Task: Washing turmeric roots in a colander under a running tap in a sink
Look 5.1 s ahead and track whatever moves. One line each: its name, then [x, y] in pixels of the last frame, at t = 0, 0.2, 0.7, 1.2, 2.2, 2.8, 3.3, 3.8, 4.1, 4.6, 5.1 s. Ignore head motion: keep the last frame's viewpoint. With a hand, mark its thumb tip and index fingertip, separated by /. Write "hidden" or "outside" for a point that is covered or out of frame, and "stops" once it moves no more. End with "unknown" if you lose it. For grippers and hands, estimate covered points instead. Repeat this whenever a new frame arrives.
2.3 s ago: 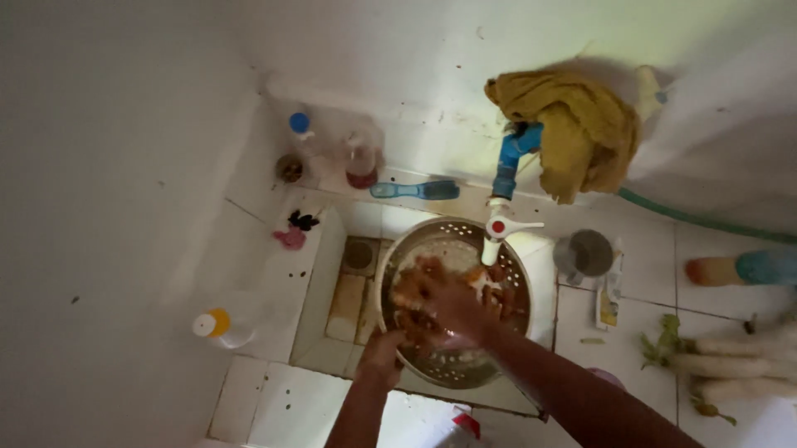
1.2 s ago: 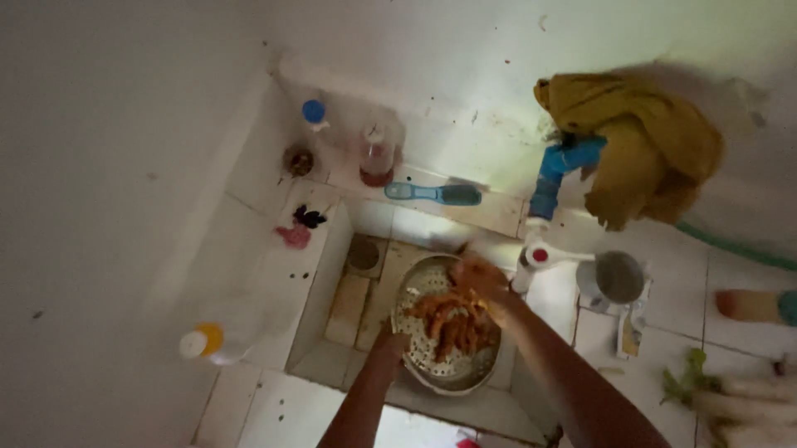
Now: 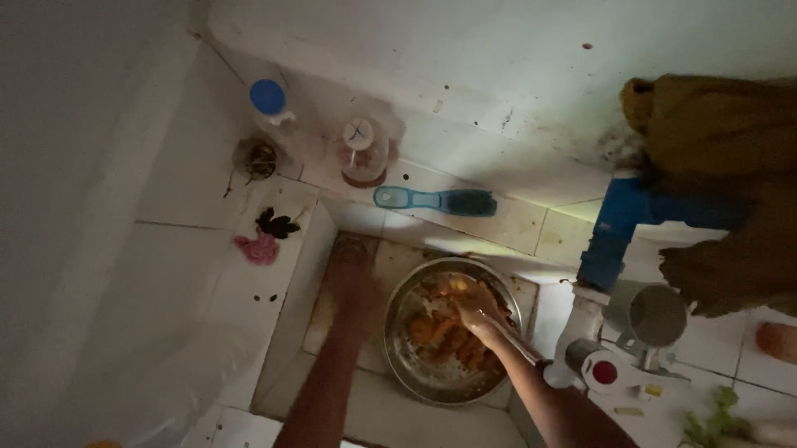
bunch of orange turmeric roots: [452, 326] [457, 328] [482, 318] [486, 345] [483, 359] [487, 356] [492, 374] [482, 372] [502, 367] [458, 355] [451, 330]
left hand: [388, 271]/[370, 244] [451, 317]/[436, 292] [500, 272]/[491, 257] [514, 323]/[495, 316] [530, 323]/[514, 317] [522, 331]/[493, 306] [514, 306]/[497, 276] [499, 293]/[496, 298] [526, 358]/[488, 303] [421, 302]/[440, 311] [413, 327]/[415, 325]
right hand: [444, 289]/[443, 289] [462, 296]/[471, 284] [476, 280]/[473, 270] [496, 282]/[480, 311] [489, 304]/[478, 319] [499, 297]/[482, 307] [513, 291]/[480, 296] [520, 304]/[502, 288] [501, 329]/[520, 343] [456, 309]/[459, 306] [472, 332]/[468, 311]

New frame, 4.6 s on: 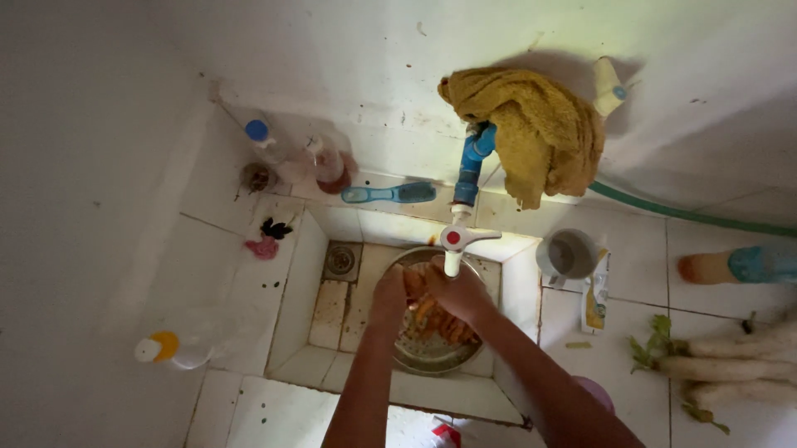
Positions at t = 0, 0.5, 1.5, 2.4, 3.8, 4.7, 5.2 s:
bunch of orange turmeric roots: [432, 307] [431, 299] [454, 303] [438, 301] [434, 296] [433, 287] [461, 295]
left hand: [396, 268]/[414, 276] [394, 291]/[398, 294] [440, 277]/[441, 268] [421, 287]/[415, 277] [402, 282]/[405, 278] [423, 269]/[419, 267] [445, 242]/[446, 258]
right hand: [422, 267]/[428, 270] [454, 304]/[449, 288] [441, 265]/[447, 259] [423, 284]/[437, 291] [428, 291]/[411, 269] [423, 252]/[429, 288] [448, 271]/[452, 285]

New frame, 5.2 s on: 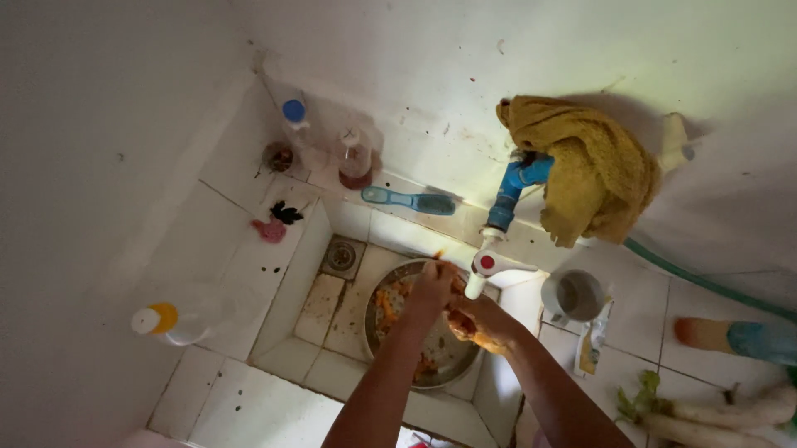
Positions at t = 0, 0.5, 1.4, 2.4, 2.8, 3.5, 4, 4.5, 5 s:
bunch of orange turmeric roots: [458, 320] [451, 323] [430, 303] [405, 307] [400, 312] [450, 294] [454, 301] [436, 291] [417, 310]
left hand: [452, 264]/[449, 279] [463, 276]/[441, 273] [438, 302]/[423, 287] [403, 337]/[383, 303] [380, 324]/[379, 318] [473, 272]/[459, 271] [463, 281]/[443, 282] [431, 272]/[394, 269] [402, 309]/[390, 291]
right hand: [450, 293]/[452, 309] [458, 303]/[452, 318] [439, 295]/[433, 295] [421, 320]/[415, 285] [423, 321]/[421, 284] [459, 297]/[468, 295] [462, 301]/[467, 296] [445, 294]/[449, 297] [426, 328]/[425, 315]

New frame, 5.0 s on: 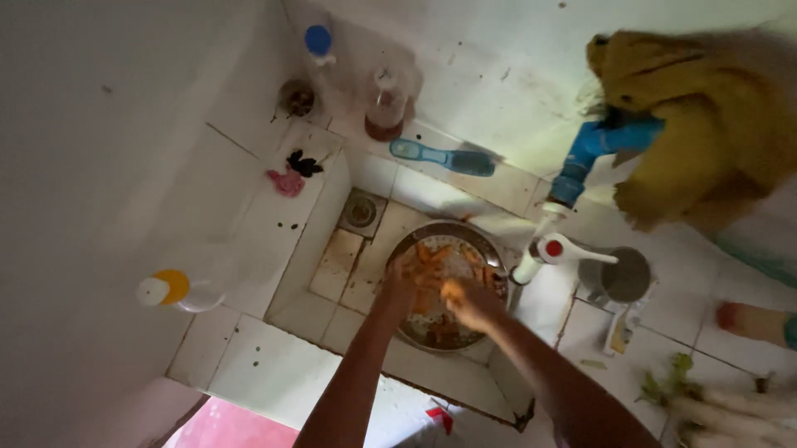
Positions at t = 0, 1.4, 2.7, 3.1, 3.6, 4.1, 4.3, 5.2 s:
bunch of orange turmeric roots: [437, 279] [480, 272] [476, 280] [484, 295] [501, 321] [489, 309] [483, 304] [498, 283]
left hand: [423, 279]/[410, 258] [471, 252]/[468, 258] [477, 258]/[470, 248] [477, 279]/[473, 269] [487, 311]/[496, 300] [470, 289]/[476, 288] [471, 287]/[476, 278] [497, 264]/[483, 259]
right hand: [445, 298]/[444, 283] [484, 268]/[485, 260] [487, 287]/[485, 279] [485, 309]/[485, 289] [507, 324]/[502, 318] [497, 309]/[492, 306] [491, 302]/[490, 304] [502, 282]/[501, 277]

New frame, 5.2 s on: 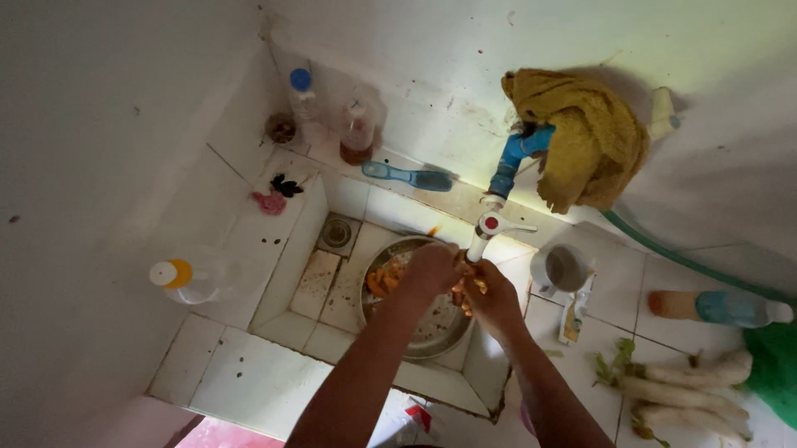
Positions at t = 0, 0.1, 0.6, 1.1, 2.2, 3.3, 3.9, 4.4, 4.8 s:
bunch of orange turmeric roots: [462, 281] [461, 281] [456, 282] [451, 283] [459, 295] [410, 294] [461, 293] [444, 293] [440, 284]
left hand: [461, 267]/[449, 265] [451, 269]/[440, 267] [453, 275]/[444, 266] [446, 268]/[447, 262] [467, 259]/[463, 256] [358, 323]/[357, 332] [466, 254]/[463, 260] [458, 263]/[449, 266] [456, 255]/[437, 267]
right hand: [464, 275]/[463, 273] [465, 274]/[463, 272] [459, 281]/[459, 271] [457, 278]/[459, 274] [464, 276]/[467, 285] [436, 290]/[447, 285] [474, 267]/[445, 277] [446, 261]/[444, 286] [456, 262]/[456, 268]

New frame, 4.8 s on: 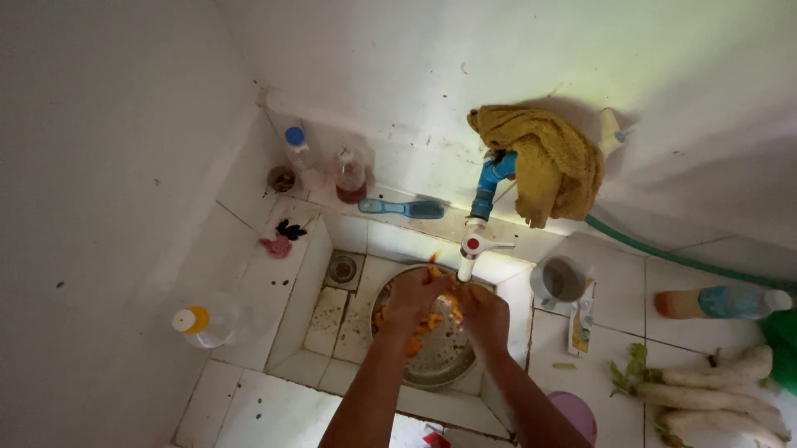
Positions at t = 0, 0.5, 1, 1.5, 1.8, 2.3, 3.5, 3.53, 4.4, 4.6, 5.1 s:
bunch of orange turmeric roots: [443, 307] [462, 315] [435, 298] [443, 298] [440, 304] [453, 298] [443, 301] [443, 301] [429, 305] [427, 306] [420, 299]
left hand: [454, 278]/[439, 291] [479, 284]/[474, 281] [446, 293]/[435, 283] [453, 280]/[442, 279] [461, 286]/[453, 286] [461, 284]/[450, 287] [453, 289]/[443, 292] [449, 286]/[441, 289] [455, 286]/[445, 287] [442, 281]/[432, 285] [389, 296]/[380, 301]
right hand: [456, 284]/[457, 290] [459, 297]/[461, 290] [445, 278]/[445, 287] [458, 284]/[455, 295] [470, 284]/[463, 276] [476, 281]/[459, 288] [456, 297]/[455, 282] [456, 302]/[456, 279] [456, 296]/[455, 282] [451, 289]/[450, 279] [448, 269]/[437, 268]

